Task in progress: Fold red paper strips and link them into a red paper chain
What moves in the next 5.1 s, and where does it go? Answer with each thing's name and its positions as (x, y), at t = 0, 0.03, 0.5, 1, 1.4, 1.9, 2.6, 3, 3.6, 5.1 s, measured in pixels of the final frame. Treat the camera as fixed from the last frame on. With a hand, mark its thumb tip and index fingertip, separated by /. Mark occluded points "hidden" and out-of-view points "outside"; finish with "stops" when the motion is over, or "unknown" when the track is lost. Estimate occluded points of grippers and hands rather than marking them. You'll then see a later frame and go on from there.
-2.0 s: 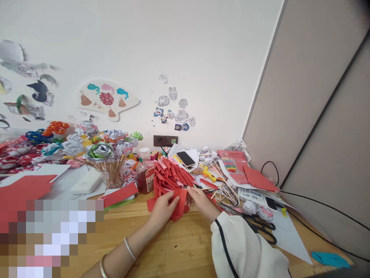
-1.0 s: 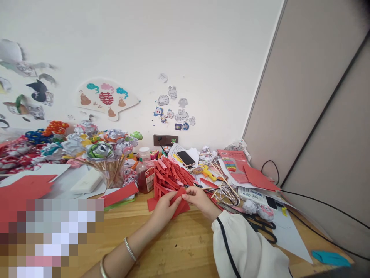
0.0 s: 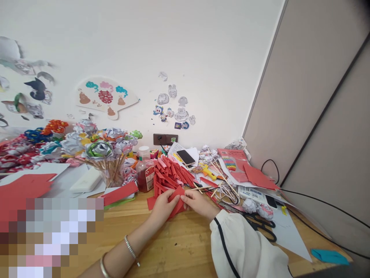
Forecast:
red paper strip: (177, 198) (177, 198) (179, 208) (181, 213) (182, 214) (182, 216) (183, 220) (183, 221) (183, 213) (181, 192)
left hand: (180, 196)/(181, 198) (180, 196)/(180, 199) (178, 188)/(180, 197) (183, 198)/(181, 201) (182, 195)/(182, 201) (184, 199)/(181, 204) (182, 201)/(181, 206) (184, 201)/(181, 208) (181, 197)/(181, 200) (174, 188)/(174, 185)
right hand: (182, 196)/(185, 204) (182, 197)/(185, 205) (183, 196)/(189, 202) (184, 198)/(188, 205) (184, 200)/(188, 206) (185, 200)/(189, 206) (183, 203)/(187, 208) (183, 206)/(187, 210) (183, 200)/(185, 206) (191, 186)/(186, 184)

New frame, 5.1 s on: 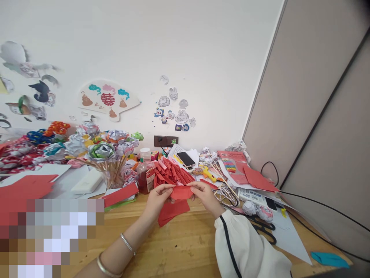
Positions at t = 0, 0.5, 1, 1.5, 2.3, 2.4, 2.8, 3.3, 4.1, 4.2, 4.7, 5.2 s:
red paper strip: (182, 193) (181, 195) (180, 202) (182, 204) (185, 200) (185, 199) (182, 205) (181, 204) (181, 193) stops
left hand: (174, 189)/(175, 187) (176, 189)/(174, 191) (181, 197)/(179, 196) (181, 199)/(180, 204) (182, 196)/(176, 201) (182, 196)/(176, 202) (183, 203)/(181, 211) (183, 200)/(182, 207) (177, 190)/(173, 191) (177, 191)/(175, 190) (178, 193)/(177, 191) (177, 190)/(177, 192)
right hand: (191, 188)/(187, 186) (191, 190)/(186, 190) (185, 198)/(182, 197) (183, 201)/(182, 201) (192, 191)/(194, 197) (191, 192)/(193, 197) (185, 198)/(185, 205) (183, 198)/(182, 199) (185, 196)/(184, 193) (185, 197)/(185, 195) (189, 191)/(187, 190) (190, 191)/(186, 190)

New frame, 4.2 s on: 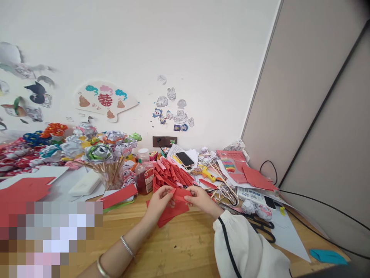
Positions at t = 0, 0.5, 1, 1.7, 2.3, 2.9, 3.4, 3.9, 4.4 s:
left hand: (176, 191)/(174, 191) (177, 193)/(176, 191) (176, 191)/(176, 192) (183, 198)/(180, 197) (183, 198)/(180, 199) (181, 196)/(179, 198) (179, 193)/(175, 196) (181, 198)/(179, 195) (179, 195)/(178, 195)
right hand: (184, 198)/(184, 195) (188, 192)/(187, 190) (189, 191)/(185, 191) (184, 197)/(181, 199) (184, 199)/(182, 201) (185, 199)/(187, 204) (186, 195)/(185, 196) stops

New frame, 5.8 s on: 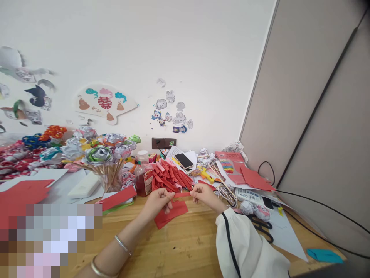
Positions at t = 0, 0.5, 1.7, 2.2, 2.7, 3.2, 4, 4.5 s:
red paper strip: (182, 195) (191, 183) hidden hidden hidden hidden hidden hidden
left hand: (176, 192)/(169, 199) (178, 213)/(178, 205) (176, 213)/(178, 204) (174, 210)/(179, 197) (177, 227)/(177, 211) (176, 224)/(171, 211) (179, 201)/(179, 197) (182, 204)/(182, 199)
right hand: (190, 193)/(193, 196) (197, 184)/(194, 187) (188, 197)/(184, 200) (186, 198)/(183, 199) (183, 210)/(182, 207) (184, 207)/(184, 207) (183, 199)/(183, 205) (182, 197)/(182, 192)

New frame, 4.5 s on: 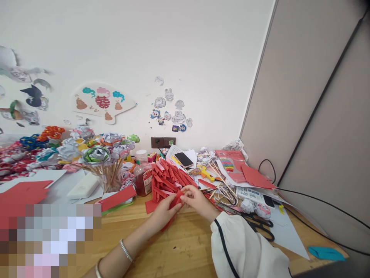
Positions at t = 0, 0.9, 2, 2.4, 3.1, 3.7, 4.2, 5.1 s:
left hand: (182, 203)/(182, 199) (184, 202)/(183, 209) (185, 212)/(178, 213) (185, 209)/(177, 215) unknown
right hand: (182, 196)/(182, 192) (182, 194)/(182, 198) (186, 190)/(189, 194) (188, 188)/(190, 192) (186, 191)/(183, 195) (183, 195)/(181, 201) (181, 199)/(181, 202) (179, 201)/(182, 209)

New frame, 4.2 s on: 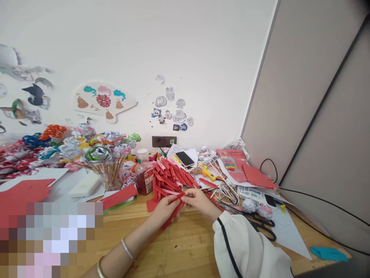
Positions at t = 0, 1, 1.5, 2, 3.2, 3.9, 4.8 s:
red paper strip: (173, 212) (173, 211) (176, 218) (180, 222) (179, 225) (182, 224) (183, 228)
left hand: (183, 199)/(183, 204) (183, 199)/(182, 204) (178, 194)/(183, 201) (183, 202)/(183, 207) (183, 201)/(180, 209) (184, 200)/(180, 210) (185, 209)/(177, 215)
right hand: (182, 198)/(182, 201) (180, 199)/(183, 207) (186, 202)/(188, 210) (186, 205)/(189, 210) unknown

